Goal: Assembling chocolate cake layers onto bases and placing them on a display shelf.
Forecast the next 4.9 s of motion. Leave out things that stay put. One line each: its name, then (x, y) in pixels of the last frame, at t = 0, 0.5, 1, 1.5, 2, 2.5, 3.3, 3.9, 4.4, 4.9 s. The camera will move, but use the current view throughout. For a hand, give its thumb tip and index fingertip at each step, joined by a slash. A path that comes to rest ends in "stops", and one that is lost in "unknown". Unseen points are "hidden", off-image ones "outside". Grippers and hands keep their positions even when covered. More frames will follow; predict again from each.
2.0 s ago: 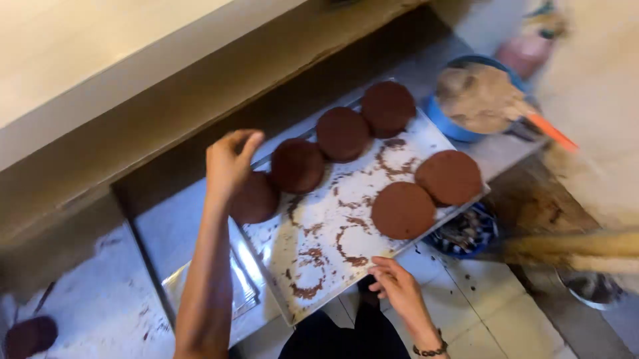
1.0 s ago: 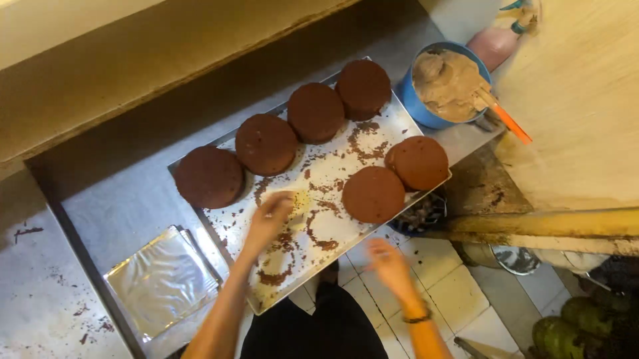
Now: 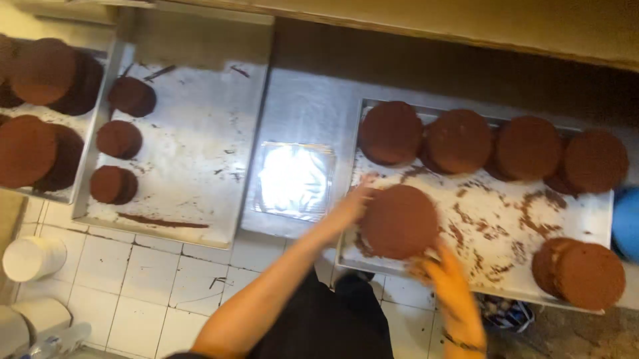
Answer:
round layered chocolate cake: (398, 221) (286, 180) (289, 178) (293, 182) (286, 182) (286, 182) (277, 181) (290, 203) (284, 196) (285, 197)
square foil cake board: (294, 181) (294, 181) (294, 181) (294, 181) (294, 181) (282, 186) (280, 186) (295, 191) (286, 183) (280, 186)
left hand: (364, 209)/(374, 174) (237, 142)/(261, 147) (251, 121)/(283, 134) (255, 123)/(286, 130) (241, 209)/(249, 181) (248, 217)/(249, 201) (245, 210)/(242, 200) (242, 202)/(243, 180) (252, 209)/(260, 187) (239, 199)/(242, 174)
right hand: (425, 262)/(428, 237) (320, 210)/(320, 183) (320, 216)/(329, 190) (319, 216)/(323, 190) (316, 215)/(328, 202) (316, 213)/(326, 203) (316, 213)/(321, 203) (317, 230)/(315, 215) unknown

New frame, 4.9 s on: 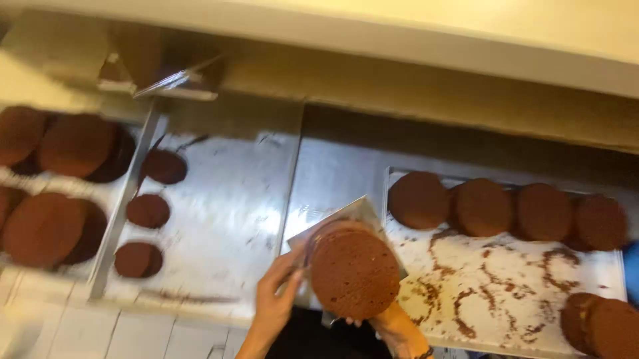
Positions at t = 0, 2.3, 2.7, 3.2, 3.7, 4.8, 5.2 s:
round layered chocolate cake: (352, 270) outside hidden hidden hidden hidden hidden
round layered chocolate cake: (604, 328) (604, 328) (604, 328) (597, 353) (574, 327) (330, 244) (325, 246)
square foil cake board: (346, 259) outside hidden hidden hidden hidden hidden
left hand: (301, 273)/(302, 247) (319, 262)/(326, 265) (481, 330)/(481, 316) (611, 311)/(564, 309) (530, 272)/(524, 276) (294, 215)/(303, 210) (295, 213)/(299, 203)

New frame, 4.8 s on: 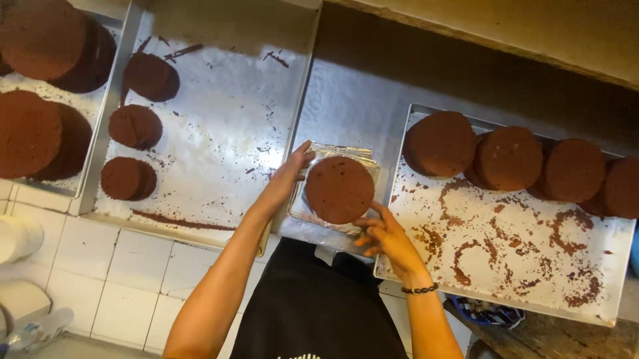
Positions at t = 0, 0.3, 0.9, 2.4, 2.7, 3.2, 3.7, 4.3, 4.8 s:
round layered chocolate cake: (339, 189) (334, 191) (338, 196) (338, 196) (338, 196) (338, 196) (338, 196) (337, 197) (361, 214)
square foil cake board: (332, 191) (332, 191) (332, 191) (331, 194) (333, 197) (335, 195) (334, 195) (332, 199) (355, 195)
left hand: (302, 151)/(310, 144) (304, 150)/(307, 136) (293, 212)/(294, 188) (291, 218)/(285, 208) (291, 217)/(284, 207) (293, 217)/(286, 207) (292, 215)/(285, 209) (293, 218)/(286, 204) (304, 230)/(299, 203)
right hand: (370, 230)/(371, 201) (355, 232)/(360, 199) (355, 231)/(362, 216) (354, 234)/(347, 215) (366, 238)/(362, 211) (367, 253)/(353, 231) (354, 235)/(370, 216) (355, 236)/(374, 216) (387, 249)/(410, 209)

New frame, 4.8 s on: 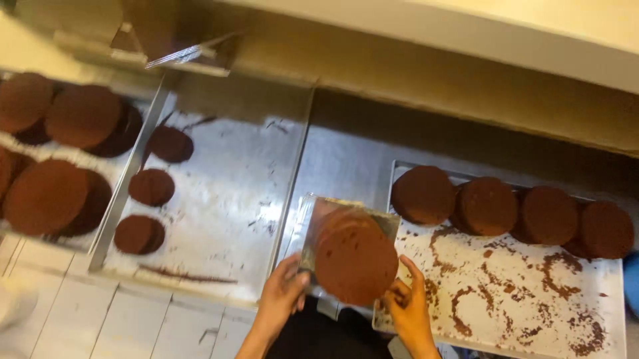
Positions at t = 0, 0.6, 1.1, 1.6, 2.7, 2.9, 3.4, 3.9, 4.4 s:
round layered chocolate cake: (353, 257) (359, 272) (357, 274) (370, 237) (386, 187) (396, 207) (388, 208) (400, 152) outside
square foil cake board: (349, 244) (355, 251) (352, 255) (357, 228) (364, 179) (377, 197) (372, 204) (377, 157) (382, 15)
left hand: (306, 279)/(301, 257) (308, 291)/(302, 241) (307, 296)/(312, 250) (314, 275)/(284, 209) (339, 246)/(323, 164) (344, 261)/(340, 184) (341, 266)/(344, 199) (325, 232)/(340, 153) (322, 35)/(335, 35)
right hand: (385, 300)/(402, 259) (398, 305)/(424, 260) (398, 304)/(422, 259) (405, 286)/(443, 232) (451, 254)/(472, 210) (425, 288)/(428, 237) (417, 292)/(415, 231) (474, 280)/(481, 247) (448, 296)/(455, 267)

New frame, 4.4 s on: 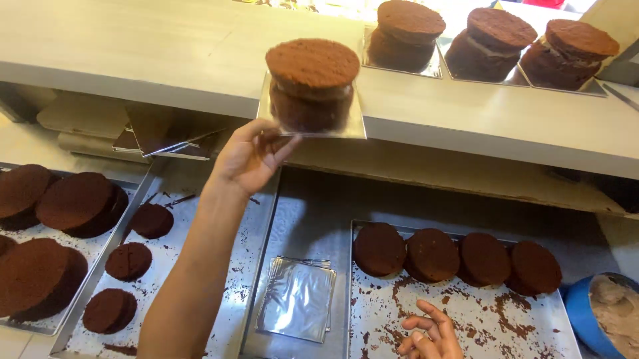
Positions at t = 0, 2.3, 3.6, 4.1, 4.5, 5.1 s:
round layered chocolate cake: (312, 85) (334, 28) hidden hidden hidden hidden
round layered chocolate cake: (379, 249) (379, 249) (325, 270) (291, 287) (293, 293) (297, 299)
square foil cake board: (312, 110) (327, 49) hidden hidden hidden hidden
left hand: (271, 125)/(283, 122) (440, 192)/(428, 185) (310, 240)/(309, 249) (271, 263)/(279, 262) (274, 262)/(286, 261) (255, 287)/(274, 287)
right hand: (419, 334)/(421, 305) outside/(393, 347) (354, 336)/(349, 300) (340, 334)/(338, 304) (327, 351)/(335, 313) (327, 349)/(331, 316)

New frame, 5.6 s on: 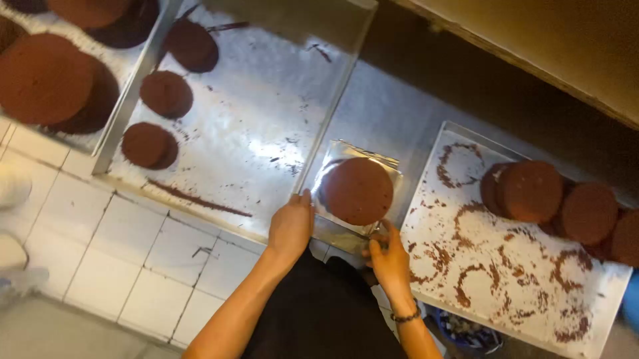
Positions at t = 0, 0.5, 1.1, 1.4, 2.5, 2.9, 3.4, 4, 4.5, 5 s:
round layered chocolate cake: (357, 191) (357, 191) (370, 195) (388, 211) (402, 232) (407, 249) (418, 259) (613, 307) outside outside
square foil cake board: (355, 192) (350, 188) (367, 202) (380, 198) (389, 211) (397, 225) (418, 235) (579, 293) outside outside
left hand: (309, 209)/(306, 193) (310, 205)/(300, 192) (331, 226)/(335, 189) (345, 237)/(354, 200) (351, 246)/(365, 218) (358, 258)/(377, 227) (370, 269)/(391, 230) (570, 277)/(607, 254) (600, 312)/(586, 265) (439, 171)/(429, 167)
right hand: (374, 242)/(384, 222) (371, 231)/(375, 215) (400, 240)/(403, 217) (431, 251)/(436, 237) (435, 224)/(438, 199) (422, 222)/(420, 218) (524, 327)/(563, 304) outside/(630, 325) outside outside

